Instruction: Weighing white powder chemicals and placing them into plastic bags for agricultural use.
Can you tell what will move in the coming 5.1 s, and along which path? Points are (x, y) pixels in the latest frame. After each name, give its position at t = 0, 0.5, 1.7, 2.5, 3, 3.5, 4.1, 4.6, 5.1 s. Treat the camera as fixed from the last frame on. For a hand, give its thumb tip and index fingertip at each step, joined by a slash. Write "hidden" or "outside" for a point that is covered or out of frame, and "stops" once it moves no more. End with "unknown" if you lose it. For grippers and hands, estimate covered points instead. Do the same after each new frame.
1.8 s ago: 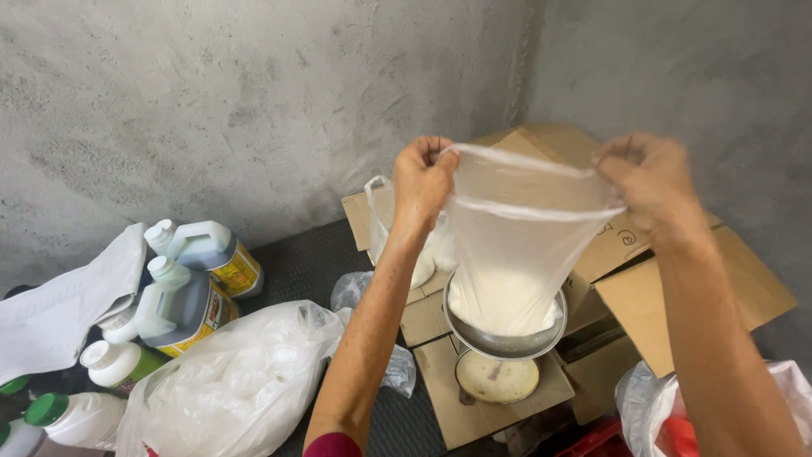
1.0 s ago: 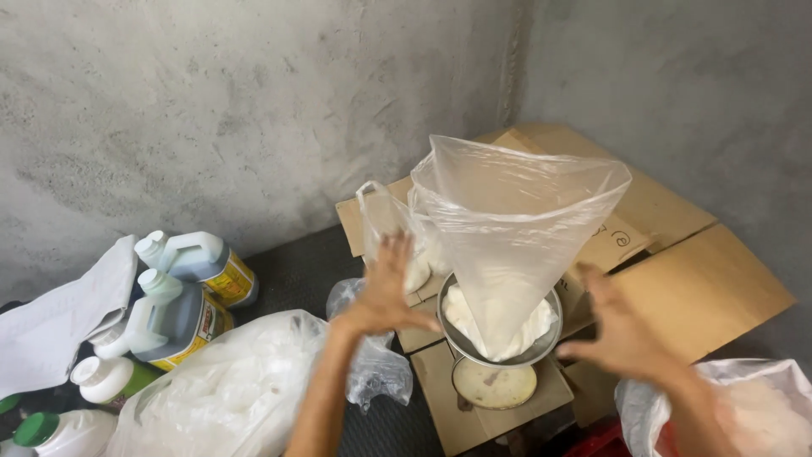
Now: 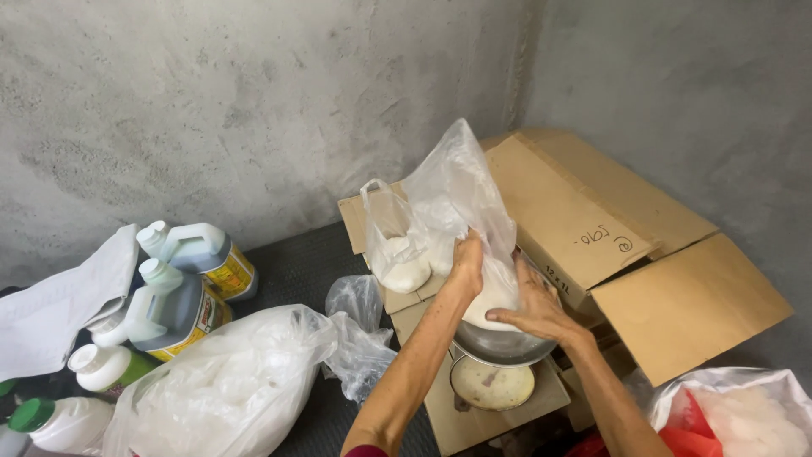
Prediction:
clear plastic bag of white powder: (485, 267) (513, 286) (510, 303) (513, 316) (520, 332) (516, 328) (504, 324) (491, 311) (520, 318)
left hand: (473, 226)/(475, 231) (554, 213)/(552, 216) (515, 340)/(495, 263) (523, 277)/(521, 292) (534, 311)/(522, 302) (527, 303)/(527, 291) (518, 311)/(516, 298) (517, 312)/(520, 304) (492, 316)/(503, 314)
right hand: (488, 317)/(521, 251) (473, 299)/(487, 267) (470, 261)/(471, 248) (575, 136)/(580, 127) (540, 322)/(519, 271) (554, 298)/(552, 295) (558, 395)/(558, 381) (424, 284)/(424, 268) (483, 425)/(470, 413)

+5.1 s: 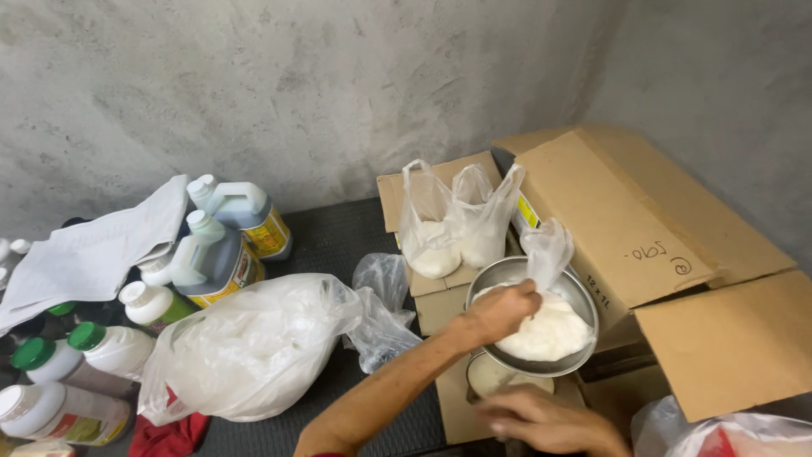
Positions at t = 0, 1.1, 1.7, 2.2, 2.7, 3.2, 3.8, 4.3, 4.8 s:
clear plastic bag of white powder: (546, 320) (541, 315) (531, 301) (534, 315) (529, 325) (523, 322) (528, 328) (527, 322) (537, 329)
left hand: (517, 315)/(528, 314) (519, 298)/(530, 298) (523, 289)/(526, 292) (526, 305)/(528, 297) (525, 310)/(531, 310) (526, 313)/(526, 308) (526, 311)/(529, 317) (538, 329)/(535, 301) (543, 329)/(541, 307)
right hand: (495, 425)/(482, 411) (671, 230)/(643, 223) (527, 308)/(534, 296) (538, 311)/(541, 311) (536, 310)/(538, 306) (533, 307)/(531, 305) (531, 331)/(538, 323) (543, 312)/(549, 308) (555, 313)/(555, 316)

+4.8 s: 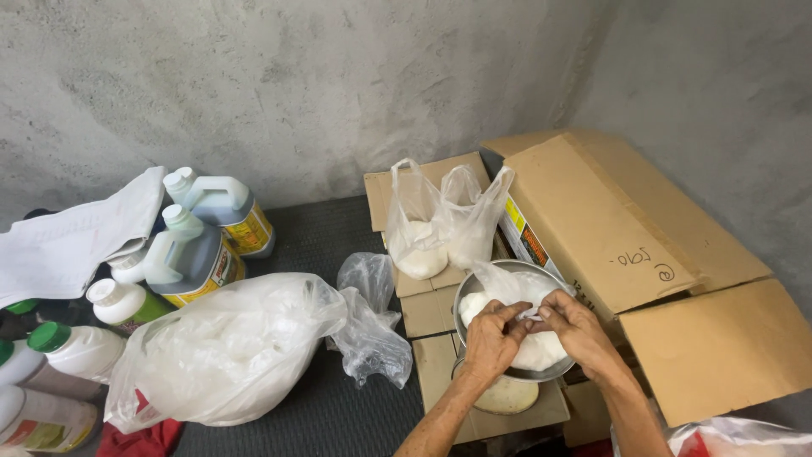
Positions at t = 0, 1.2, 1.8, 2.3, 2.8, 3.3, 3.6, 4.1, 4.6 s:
clear plastic bag of white powder: (523, 325) (520, 318) (509, 323) (487, 319) stops
thin clear plastic bag: (373, 343) (373, 343) (373, 343) (353, 329) (362, 342) (368, 364) (367, 376) (374, 382) (367, 371)
left hand: (529, 325)/(527, 304) (523, 318)/(526, 309) (403, 355)/(401, 320) (332, 316)/(334, 308) (328, 326)/(333, 320) (324, 376)/(333, 365) (311, 364)/(327, 352) (329, 366)/(343, 365) (321, 362)/(330, 349)
right hand: (541, 310)/(540, 314) (537, 311)/(547, 290) (534, 294)/(545, 279) (400, 393)/(404, 364) (399, 336)/(395, 340) (413, 318)/(394, 327) (409, 374)/(412, 362) (417, 356)/(405, 354) (402, 388)/(391, 362)

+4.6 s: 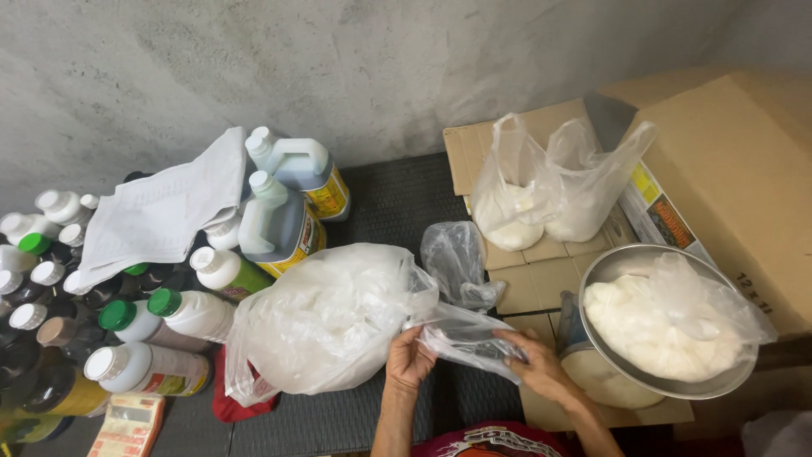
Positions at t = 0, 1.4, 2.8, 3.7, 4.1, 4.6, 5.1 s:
clear plastic bag of white powder: (670, 320) (670, 320) (670, 320) (693, 326) (704, 347) (716, 344) (540, 393)
thin clear plastic bag: (469, 340) (474, 340) (499, 337) (531, 398) (531, 398) (531, 398) (478, 326)
left hand: (419, 327)/(427, 314) (442, 346)/(438, 328) (454, 318)/(447, 311) (685, 325)/(671, 307) (684, 335)/(678, 311) (569, 354)/(575, 315) (456, 325)/(442, 316)
right hand: (507, 361)/(494, 332) (506, 337)/(502, 329) (503, 376)/(488, 347) (663, 350)/(681, 310) (675, 308)/(693, 305) (719, 288)/(724, 274) (563, 348)/(561, 337)

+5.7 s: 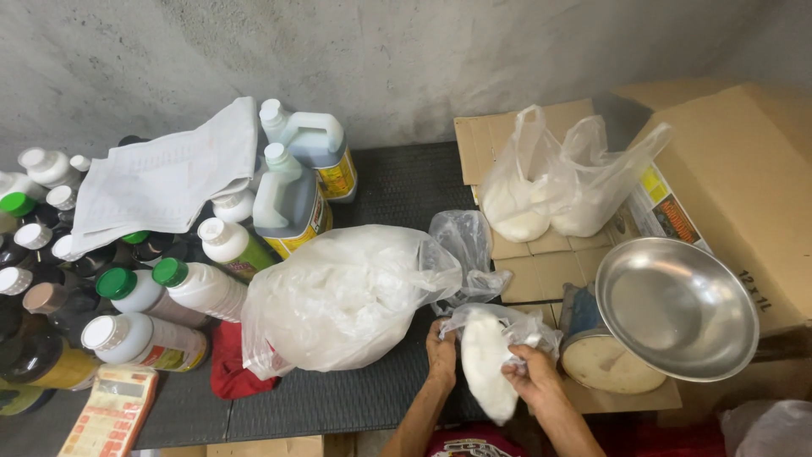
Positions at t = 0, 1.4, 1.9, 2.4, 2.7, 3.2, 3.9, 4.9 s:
clear plastic bag of white powder: (490, 364) (499, 335) (501, 331) (509, 329) (477, 321) (477, 316) (515, 226) (495, 160)
thin clear plastic bag: (507, 330) (505, 330) (504, 330) (513, 327) (483, 318) (479, 312) (518, 219) (497, 156)
left hand: (453, 327)/(455, 320) (479, 336)/(473, 325) (471, 311)/(474, 303) (495, 321)/(486, 307) (525, 324)/(505, 293) (528, 303)/(528, 285) (510, 251)/(481, 208) (490, 237)/(494, 226)
right hand: (512, 347)/(514, 344) (532, 333)/(545, 299) (531, 297)/(525, 298) (543, 302)/(543, 282) (525, 312)/(512, 281) (496, 324)/(501, 308) (543, 191)/(544, 196) (509, 136)/(509, 127)

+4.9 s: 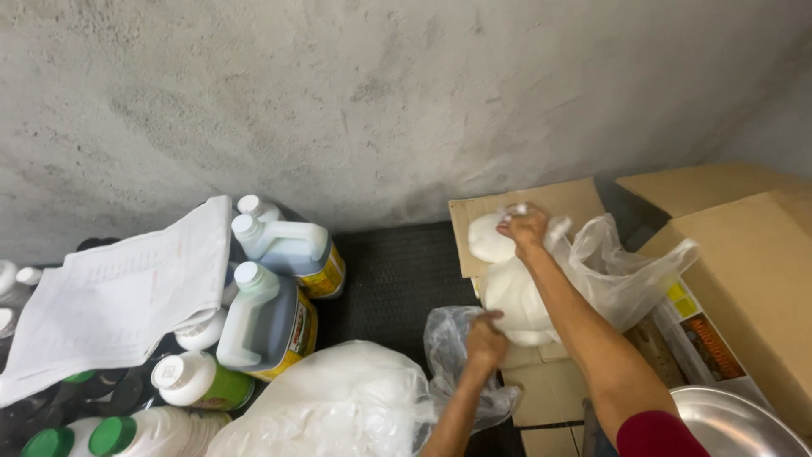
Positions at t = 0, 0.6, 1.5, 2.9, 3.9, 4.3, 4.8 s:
thin clear plastic bag: (459, 358) (477, 381) outside outside outside outside outside
left hand: (495, 333)/(498, 318) (487, 422)/(470, 393) outside outside outside outside outside
right hand: (508, 216)/(508, 206) (494, 245)/(493, 228) outside outside outside outside outside/(547, 453)

